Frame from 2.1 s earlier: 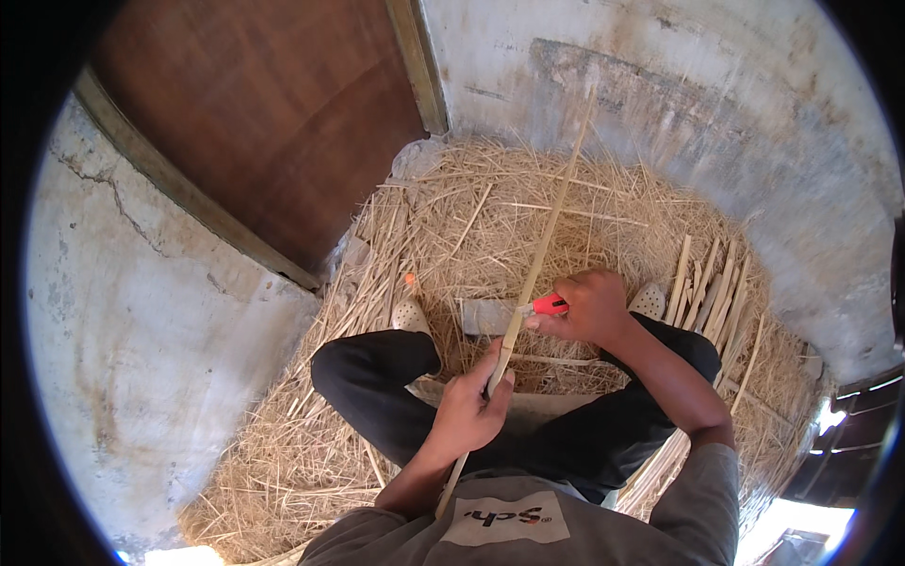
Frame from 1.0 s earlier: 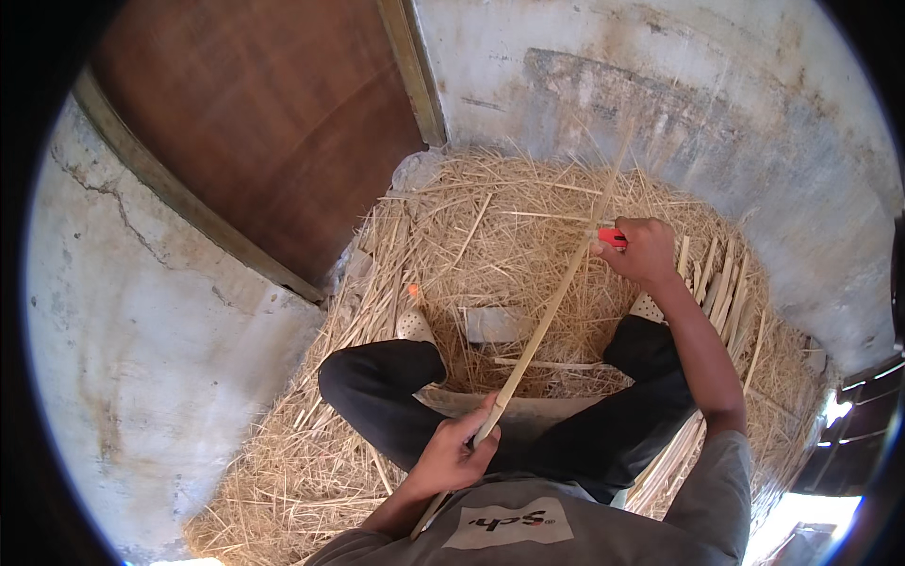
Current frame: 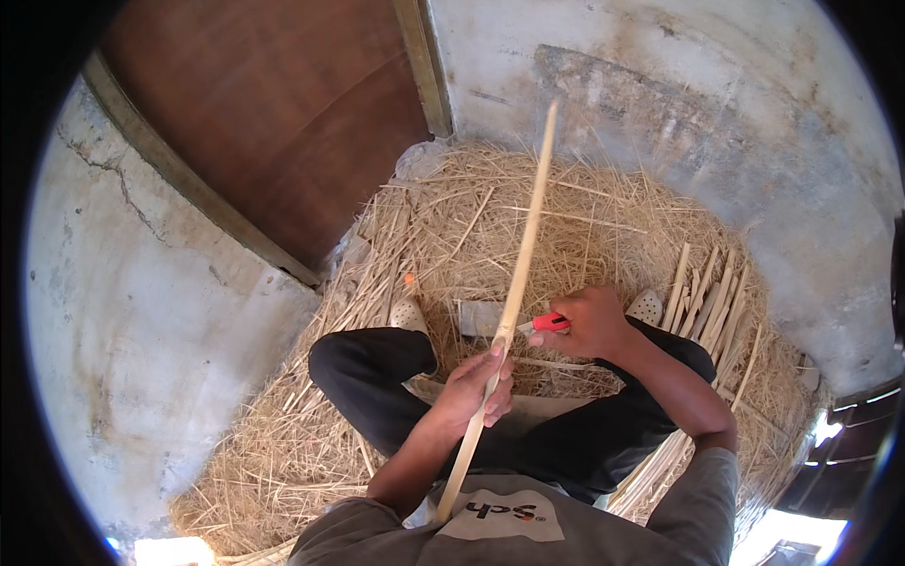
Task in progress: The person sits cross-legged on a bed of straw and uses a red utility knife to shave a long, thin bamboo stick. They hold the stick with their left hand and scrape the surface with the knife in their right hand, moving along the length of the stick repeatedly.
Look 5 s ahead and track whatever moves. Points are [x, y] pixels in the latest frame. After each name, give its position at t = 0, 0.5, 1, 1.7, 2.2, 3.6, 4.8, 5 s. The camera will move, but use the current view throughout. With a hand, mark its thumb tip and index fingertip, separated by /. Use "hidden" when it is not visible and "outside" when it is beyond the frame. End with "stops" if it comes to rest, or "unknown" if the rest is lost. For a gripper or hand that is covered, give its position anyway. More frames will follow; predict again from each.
long thin bamboo strip: [512, 308] [527, 316] [527, 313] [518, 312] [528, 314] [499, 306] [529, 319] [530, 320]
red utility knife: [549, 323] [562, 290] [555, 299] [549, 302] [564, 278] [529, 339] [593, 223] [599, 216]
left hand: [492, 345]/[505, 376] [502, 356]/[502, 389] [498, 366]/[498, 405] [489, 368]/[492, 408] [495, 375]/[496, 415] [486, 374]/[493, 400] [499, 404]/[495, 428] [498, 402]/[493, 428]
right hand: [533, 341]/[566, 323] [537, 324]/[574, 310] [538, 306]/[574, 296] [528, 332]/[567, 313] [544, 293]/[586, 284] [514, 359]/[550, 336] [562, 243]/[599, 242] [580, 222]/[613, 226]

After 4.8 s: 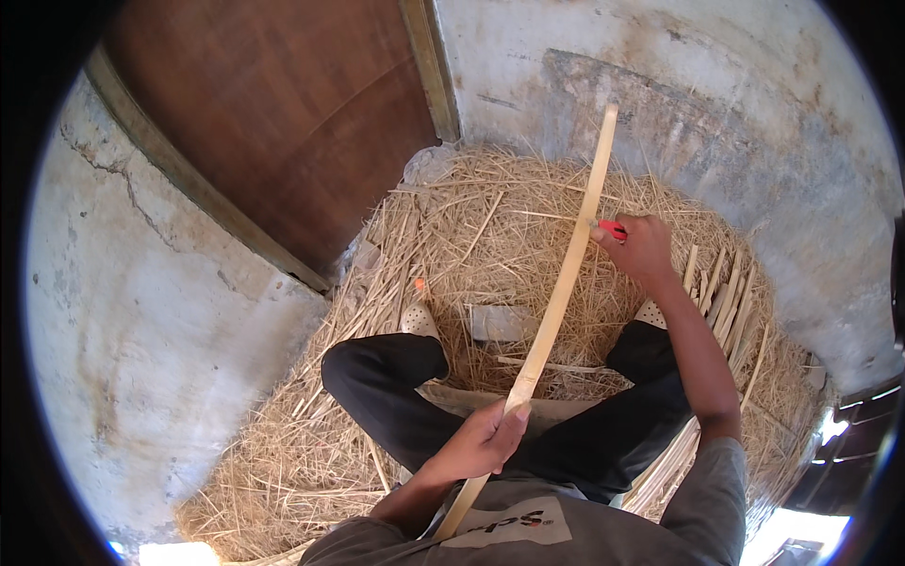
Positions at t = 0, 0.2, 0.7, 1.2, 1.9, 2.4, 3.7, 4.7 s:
long thin bamboo strip: [552, 323] [552, 323] [546, 320] [560, 330] [566, 354] [558, 328] [547, 313] [552, 359]
red utility knife: [611, 228] [617, 221] [615, 218] [626, 246] [658, 211] [622, 258] [583, 279] [646, 218]
left hand: [522, 406]/[517, 430] [521, 404]/[515, 430] [508, 415]/[503, 437] [506, 425]/[496, 450] [506, 460]/[497, 483] [506, 428]/[513, 435] [528, 399]/[532, 398] [493, 470]/[498, 469]
right hand: [582, 247]/[617, 246] [598, 227]/[630, 231] [602, 219]/[632, 222] [610, 246]/[636, 252] [641, 204]/[658, 221] [605, 263]/[627, 264] [567, 287]/[604, 276] [627, 213]/[648, 218]

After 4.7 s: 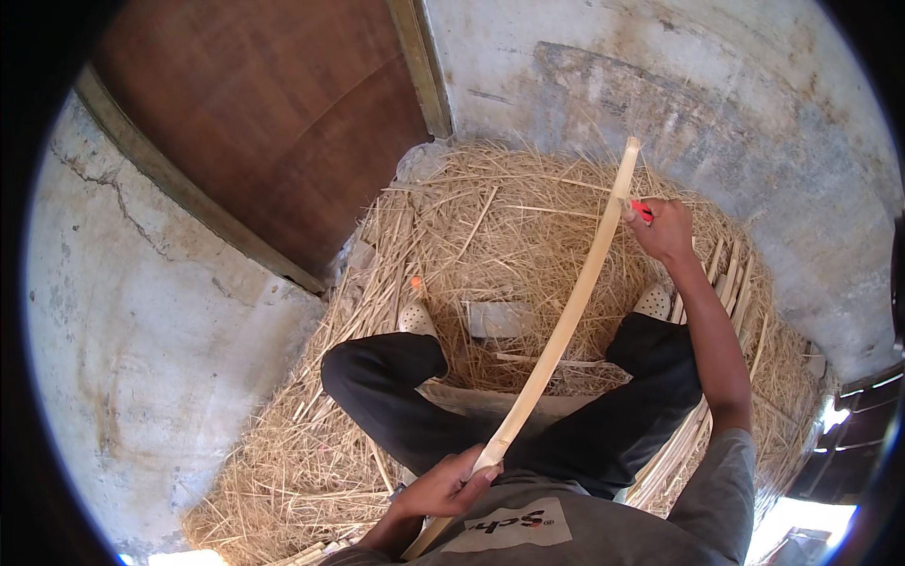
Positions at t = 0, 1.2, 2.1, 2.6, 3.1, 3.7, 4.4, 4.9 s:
long thin bamboo strip: [550, 357] [539, 308] [541, 312] [548, 321] [559, 355] [489, 368] [534, 296] [529, 297]
red utility knife: [641, 209] [563, 309] [572, 286] [595, 257] [675, 199] [700, 212] [557, 281] [561, 280]
left hand: [494, 471]/[500, 469] [521, 351]/[536, 362] [522, 361]/[530, 371] [510, 394]/[514, 415] [482, 450]/[484, 469] [452, 444]/[462, 453] [530, 357]/[529, 321] [525, 361]/[520, 324]
right hand: [622, 205]/[643, 210] [547, 314]/[583, 299] [557, 292]/[592, 283] [576, 264]/[605, 264] [654, 187]/[665, 210] [694, 193]/[699, 222] [536, 307]/[574, 291] [542, 302]/[578, 287]

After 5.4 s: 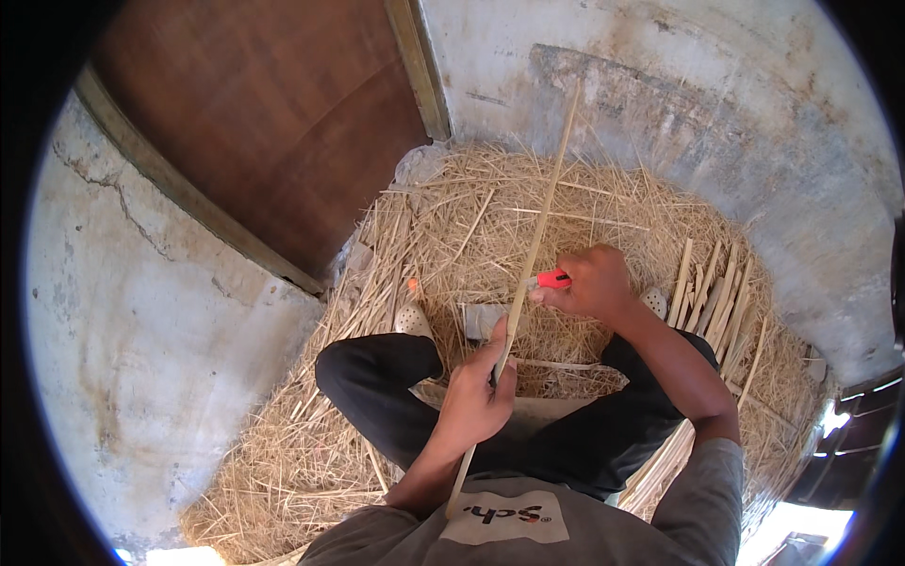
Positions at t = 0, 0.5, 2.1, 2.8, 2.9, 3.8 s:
long thin bamboo strip: [518, 303] [525, 304] [531, 305] [542, 317] [529, 314] [546, 343]
red utility knife: [552, 279] [570, 264] [545, 316] [592, 239] [560, 294] [639, 198]
left hand: [509, 365]/[507, 326] [503, 393]/[505, 352] [516, 379]/[520, 342] [517, 404]/[520, 361] [515, 401]/[514, 356] [486, 451]/[501, 413]
right hand: [532, 298]/[572, 282] [548, 277]/[582, 273] [528, 329]/[568, 315] [563, 258]/[598, 258] [550, 290]/[586, 282] [616, 193]/[639, 212]

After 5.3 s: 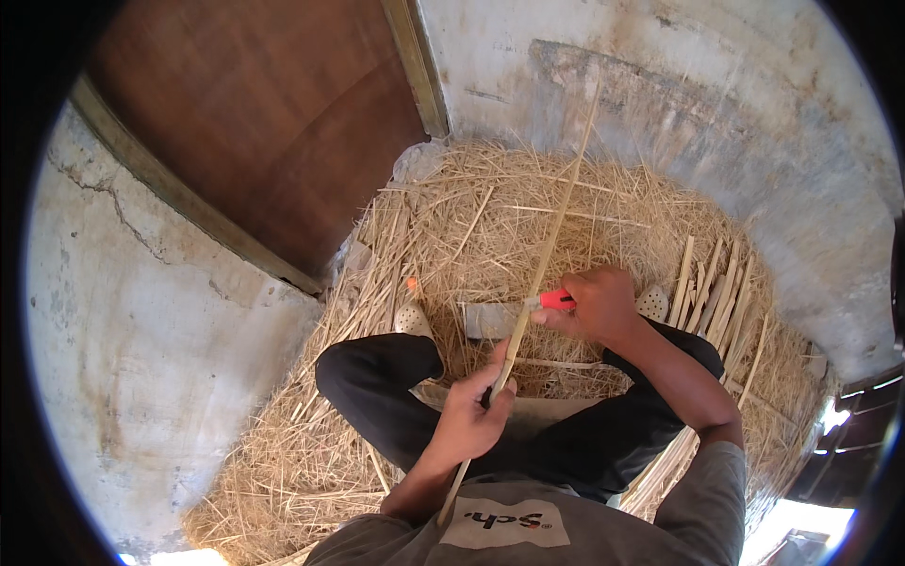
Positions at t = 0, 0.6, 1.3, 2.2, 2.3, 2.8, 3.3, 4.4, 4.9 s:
long thin bamboo strip: [527, 308] [538, 317] [537, 315] [537, 315] [545, 318] [557, 345] [504, 330] [514, 331] [518, 336]
red utility knife: [554, 300] [601, 230] [552, 326] [582, 276] [611, 228] [665, 188] [645, 231] [543, 315] [544, 333]
left hand: [510, 386]/[512, 344] [492, 436]/[500, 394] [512, 400]/[508, 364] [499, 422]/[504, 369] [497, 432]/[504, 379] [476, 469]/[489, 429] [476, 423]/[493, 416] [492, 370]/[506, 402] [494, 385]/[504, 417]
right hand: [536, 316]/[579, 297] [586, 233]/[613, 234] [542, 331]/[579, 315] [567, 275]/[601, 269] [579, 253]/[613, 253] [646, 183]/[667, 203] [633, 224]/[661, 259] [524, 341]/[565, 320] [531, 334]/[564, 318]

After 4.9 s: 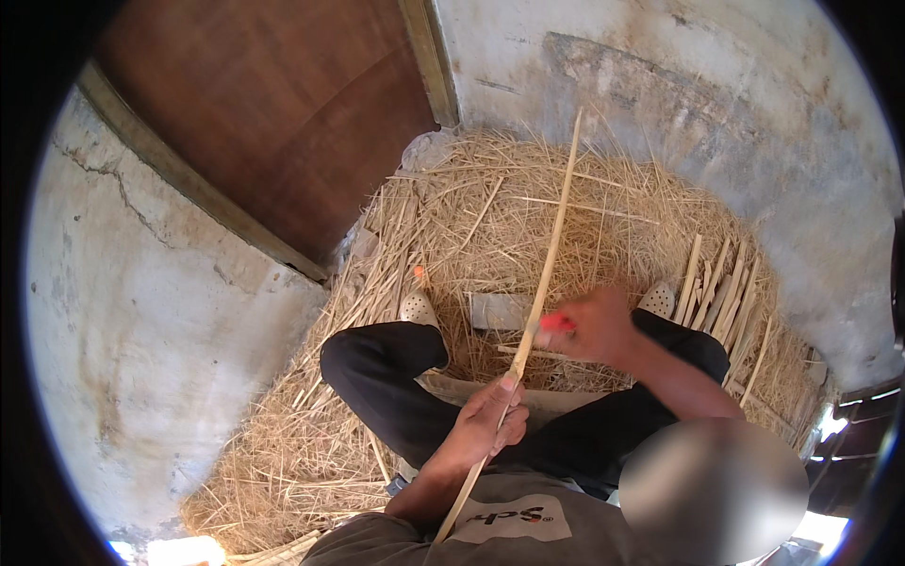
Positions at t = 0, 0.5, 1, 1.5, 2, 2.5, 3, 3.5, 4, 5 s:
long thin bamboo strip: [532, 325] [537, 326] [537, 333] [543, 339] [558, 369] [514, 308] [518, 308] [525, 314] [552, 335] [516, 305]
red utility knife: [556, 324] [578, 272] [581, 269] [636, 191] [676, 174] [585, 278] [548, 306] [554, 297] [631, 181] [558, 318]
left hand: [506, 375]/[515, 407] [510, 380]/[516, 411] [509, 384]/[513, 416] [487, 411]/[485, 444] [505, 443]/[506, 461] [493, 370]/[502, 394] [502, 376]/[509, 399] [507, 387]/[514, 405] [519, 414]/[525, 428] [503, 374]/[511, 385]
right hand: [544, 324]/[576, 309] [550, 301]/[587, 294] [560, 276]/[600, 270] [615, 191]/[640, 201] [672, 168]/[685, 192] [570, 291]/[597, 281] [528, 338]/[570, 310] [536, 307]/[578, 288] [610, 179]/[634, 191] [547, 332]/[581, 309]

